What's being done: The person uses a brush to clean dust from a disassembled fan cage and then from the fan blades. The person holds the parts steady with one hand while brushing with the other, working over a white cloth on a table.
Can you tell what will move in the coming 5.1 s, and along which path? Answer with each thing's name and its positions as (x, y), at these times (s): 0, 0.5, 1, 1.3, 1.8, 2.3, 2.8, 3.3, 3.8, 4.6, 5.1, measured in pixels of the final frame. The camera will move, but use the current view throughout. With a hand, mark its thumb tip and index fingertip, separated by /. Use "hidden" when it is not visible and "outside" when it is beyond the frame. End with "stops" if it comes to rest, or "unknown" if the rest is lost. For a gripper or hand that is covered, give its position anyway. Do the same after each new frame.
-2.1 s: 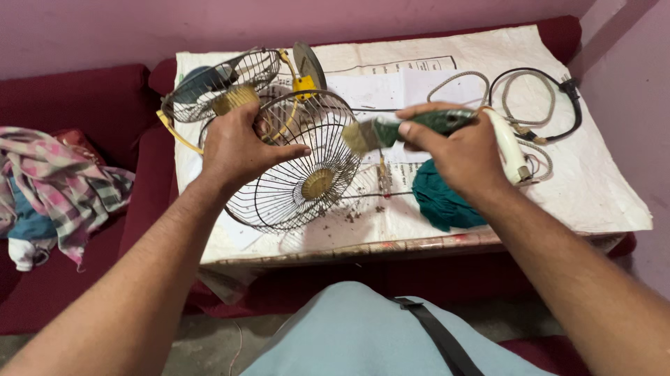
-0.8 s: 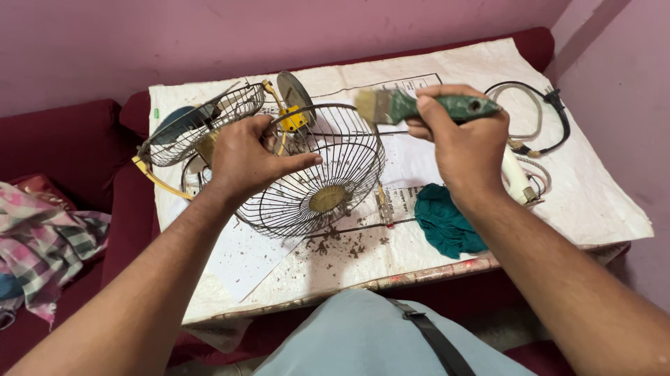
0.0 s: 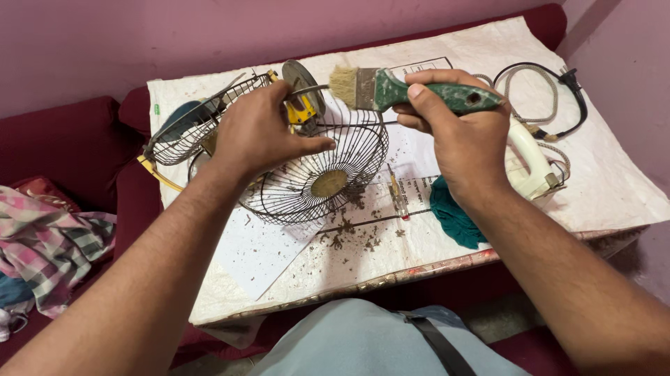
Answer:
round black wire fan grille: (315, 156) (326, 147) (331, 150) (325, 152) (323, 157) (325, 157) (325, 157) (326, 158) (328, 159) (316, 154) (310, 152)
green-handled paintbrush: (414, 93) (416, 85) (439, 87) (427, 97) (426, 75) (415, 79) (412, 80) (429, 97) (428, 91) (443, 120) (420, 129)
left hand: (333, 148)/(294, 89) (338, 132)/(301, 119) (333, 140)/(298, 131) (335, 146)/(298, 107) (332, 152)/(296, 124) (336, 154)/(294, 138) (333, 153)/(291, 137) (335, 154)/(289, 138) (338, 157)/(295, 139) (324, 147)/(279, 137) (312, 144)/(266, 140)
right hand: (416, 89)/(409, 82) (420, 82)/(412, 76) (446, 79)/(438, 75) (432, 90)/(426, 87) (427, 67)/(423, 61) (408, 69)/(406, 64) (406, 79)/(405, 76) (428, 93)/(424, 87) (423, 81)/(419, 78) (443, 113)/(438, 108) (426, 126)/(419, 121)

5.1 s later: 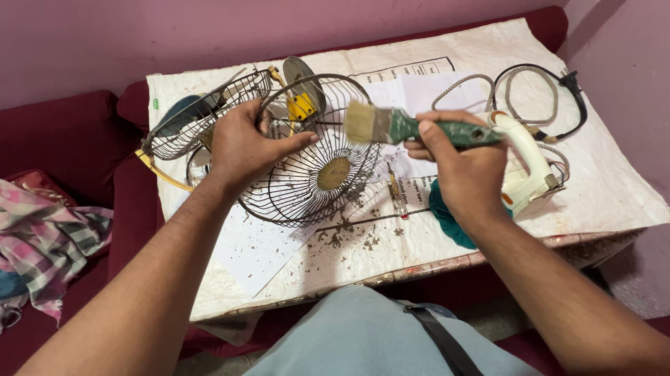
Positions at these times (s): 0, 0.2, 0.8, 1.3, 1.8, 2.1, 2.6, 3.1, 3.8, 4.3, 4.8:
round black wire fan grille: (310, 150) (305, 150) (332, 149) (326, 145) (318, 143) (316, 143) (309, 143) (320, 150) (321, 148) (323, 141) (335, 123)
green-handled paintbrush: (421, 128) (424, 155) (434, 127) (462, 118) (444, 140) (432, 111) (431, 130) (409, 81) (421, 96) (420, 76) (469, 108)
left hand: (311, 141)/(265, 137) (302, 139)/(255, 138) (254, 105)/(257, 137) (336, 138)/(290, 101) (323, 131)/(275, 110) (325, 128)/(271, 112) (321, 128)/(265, 117) (331, 140)/(281, 126) (326, 142)/(275, 131) (322, 139)/(269, 135) (306, 125)/(286, 135)
right hand: (427, 125)/(420, 121) (425, 150)/(421, 146) (427, 132)/(425, 122) (474, 112)/(469, 109) (452, 134)/(446, 135) (451, 105)/(441, 101) (435, 116)/(430, 117) (407, 77)/(403, 68) (419, 84)/(411, 85) (424, 67)/(416, 61) (468, 102)/(463, 97)

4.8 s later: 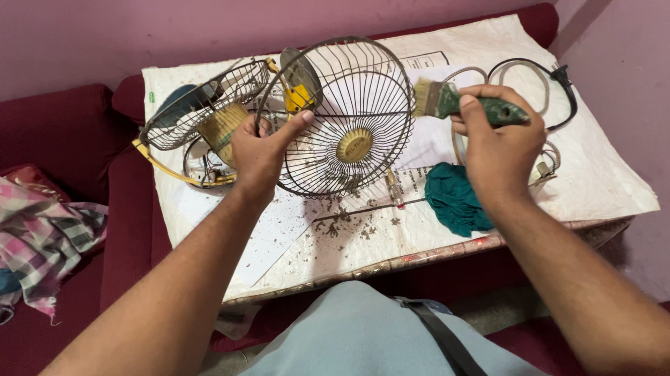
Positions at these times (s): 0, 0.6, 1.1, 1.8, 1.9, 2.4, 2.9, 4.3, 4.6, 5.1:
round black wire fan grille: (335, 118) (342, 131) (342, 132) (335, 134) (335, 134) (328, 133) (314, 129) (306, 133) stops
green-handled paintbrush: (469, 104) (421, 63) (409, 79) (466, 112) (464, 99) (449, 102) (427, 131) (406, 159) (394, 157) (394, 161)
left hand: (306, 120)/(285, 130) (321, 136)/(282, 143) (341, 132)/(294, 94) (335, 133)/(290, 103) (335, 134)/(287, 107) (325, 127)/(277, 107) (313, 115)/(250, 96) (306, 115)/(242, 104) (302, 116)/(246, 114) (303, 116)/(235, 106)
right hand: (469, 98)/(464, 93) (419, 59)/(415, 48) (409, 81)/(401, 72) (469, 102)/(464, 102) (464, 87)/(460, 87) (458, 99)/(452, 93) (433, 125)/(426, 122) (407, 154)/(402, 151) (405, 150)/(398, 149) (404, 151)/(396, 152)

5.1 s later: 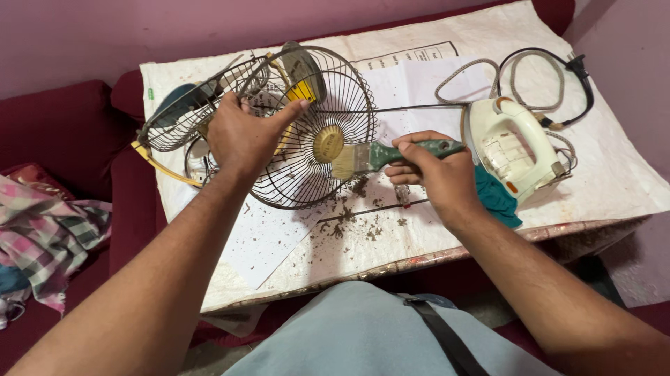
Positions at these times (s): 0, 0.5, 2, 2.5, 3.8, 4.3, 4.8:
round black wire fan grille: (307, 128) (326, 107) (364, 132) (369, 118) (371, 123) stops
green-handled paintbrush: (397, 155) (425, 149) (476, 104) (406, 142) (411, 140) (451, 112) (454, 118)
left hand: (304, 111)/(235, 103) (319, 120)/(273, 115) (307, 156)/(310, 145) (307, 154)/(306, 130) (308, 149)/(305, 143) stops
right hand: (407, 144)/(399, 145) (455, 108)/(431, 137) (523, 61)/(482, 76) (396, 147)/(396, 135) (403, 136)/(405, 135) (438, 111)/(443, 109) (442, 110)/(448, 112)

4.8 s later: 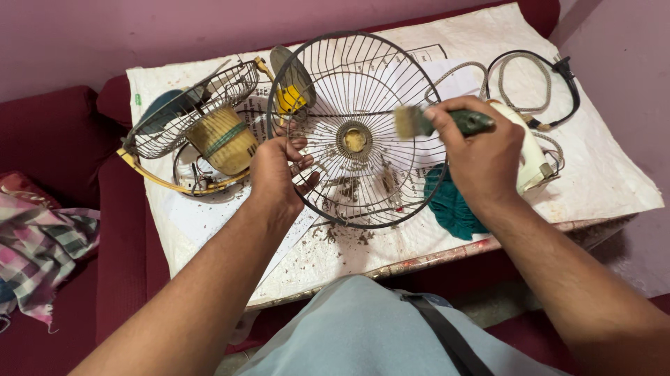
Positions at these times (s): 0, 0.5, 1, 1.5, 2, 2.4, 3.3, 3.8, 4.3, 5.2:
round black wire fan grille: (358, 129) (354, 132) (369, 133) (379, 142) (393, 152) (383, 141) (408, 126) (417, 131) (390, 123) (377, 113)
green-handled paintbrush: (443, 121) (416, 134) (452, 105) (422, 131) (448, 79) (425, 123) (412, 109) (413, 104) (450, 110) (428, 124)
left hand: (296, 155)/(299, 142) (295, 158)/(294, 146) (301, 156)/(304, 140) (315, 159)/(319, 145) (327, 171)/(328, 139) (322, 163)/(318, 147) (336, 159)/(330, 122) (345, 153)/(345, 126) (332, 154)/(317, 115) (321, 149)/(316, 122)
right hand: (431, 112)/(437, 115) (415, 121)/(416, 124) (442, 103)/(447, 94) (412, 141)/(409, 126) (435, 90)/(433, 75) (419, 132)/(414, 123) (416, 91)/(412, 92) (425, 84)/(418, 87) (456, 93)/(452, 96) (422, 121)/(416, 115)

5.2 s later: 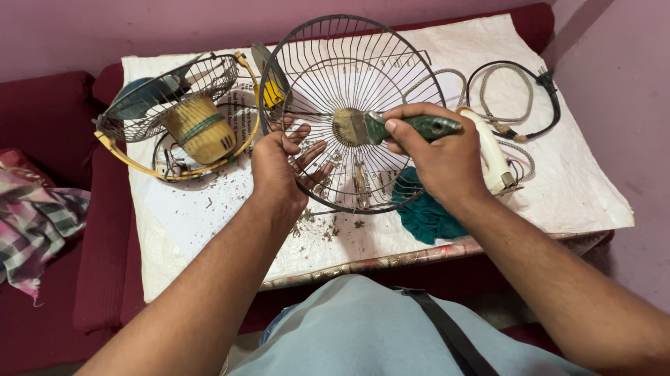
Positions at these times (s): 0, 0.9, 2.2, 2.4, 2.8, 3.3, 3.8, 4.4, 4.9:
green-handled paintbrush: (396, 127) (413, 114) (406, 119) (439, 100) (403, 127) (425, 118) (455, 103) (445, 108) (437, 111)
right hand: (389, 124)/(385, 118) (415, 98)/(413, 102) (403, 105)/(403, 106) (432, 90)/(430, 89) (398, 130)/(397, 120) (416, 122)/(416, 112) (442, 104)/(443, 94) (434, 105)/(436, 99) (434, 106)/(431, 103)

